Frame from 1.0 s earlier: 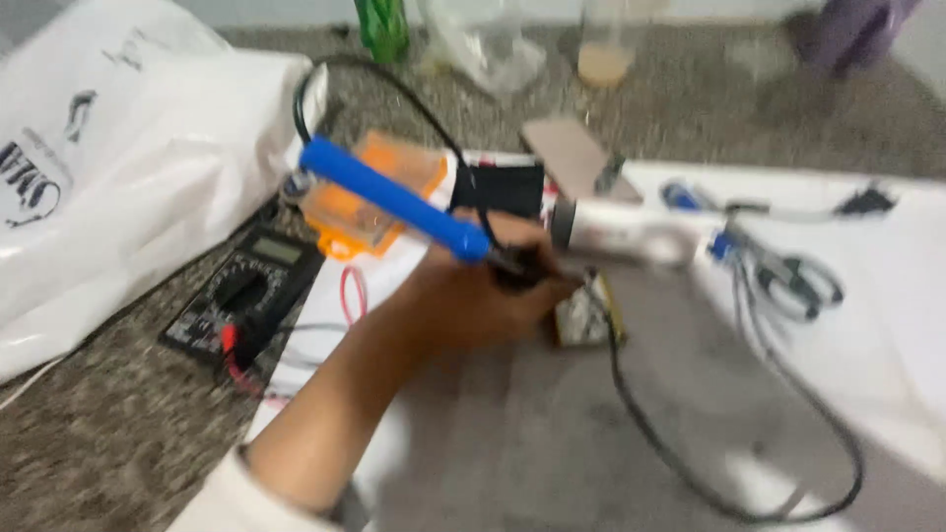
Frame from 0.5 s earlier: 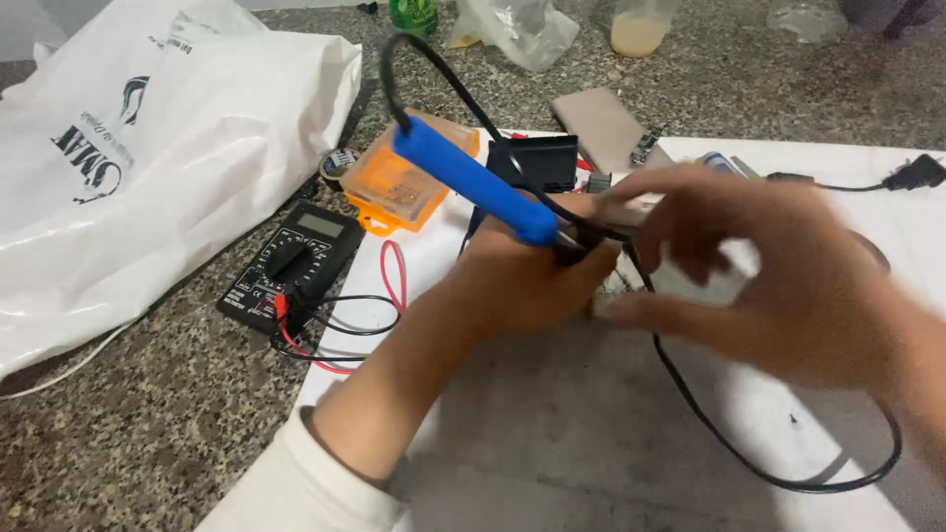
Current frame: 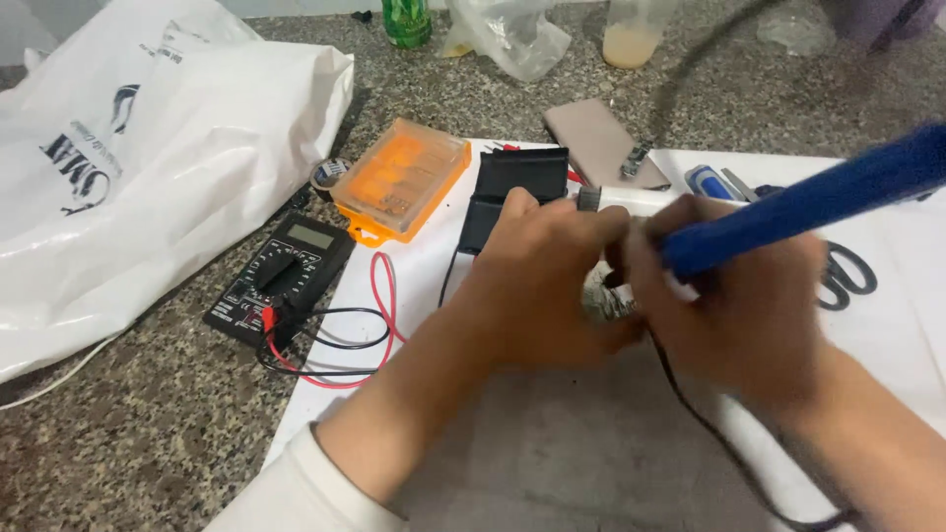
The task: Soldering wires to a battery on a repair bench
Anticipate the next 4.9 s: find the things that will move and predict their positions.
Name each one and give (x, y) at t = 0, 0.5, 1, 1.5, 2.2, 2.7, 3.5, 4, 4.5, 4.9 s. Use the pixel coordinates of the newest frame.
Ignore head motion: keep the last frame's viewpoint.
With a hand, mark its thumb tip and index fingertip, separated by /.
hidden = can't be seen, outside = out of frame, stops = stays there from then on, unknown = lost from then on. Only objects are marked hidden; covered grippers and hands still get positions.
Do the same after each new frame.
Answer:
blue-handled soldering iron: (724, 239) (785, 183) (805, 195) (784, 191) (793, 184) (789, 194) (781, 198) stops
left hand: (645, 323)/(619, 269) (615, 356)/(596, 276) (619, 351)/(584, 276) (627, 350)/(586, 278) (615, 355)/(587, 276) (626, 352)/(585, 279) stops
right hand: (638, 233)/(644, 256) (687, 204)/(689, 256) (714, 188)/(714, 244) (700, 202)/(701, 241) (709, 195)/(715, 239) (706, 196)/(699, 244) (700, 200)/(695, 242) (696, 205)/(692, 249) stops

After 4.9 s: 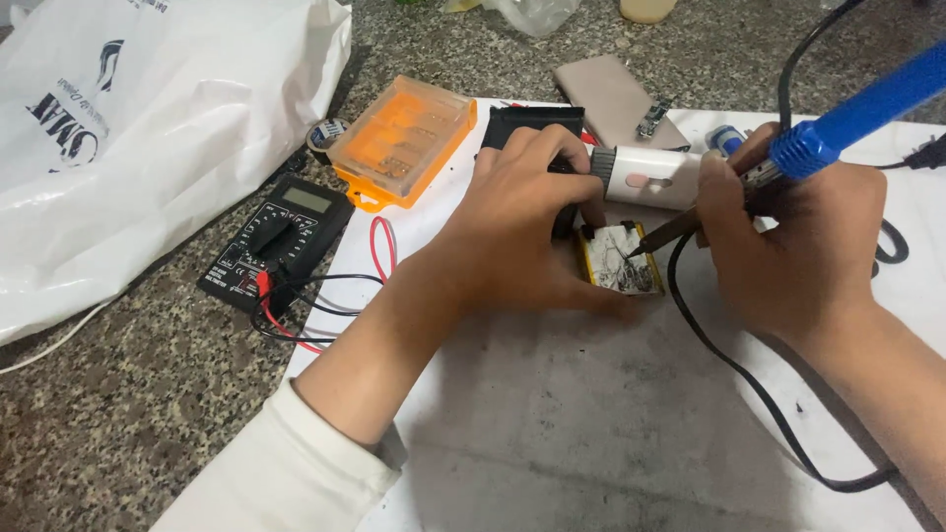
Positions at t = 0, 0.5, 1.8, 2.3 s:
blue-handled soldering iron: (813, 145) (810, 149) (824, 154) (828, 164)
right hand: (716, 158)/(724, 205) (718, 151)/(714, 200) (701, 169)/(717, 229) (701, 175)/(717, 219)

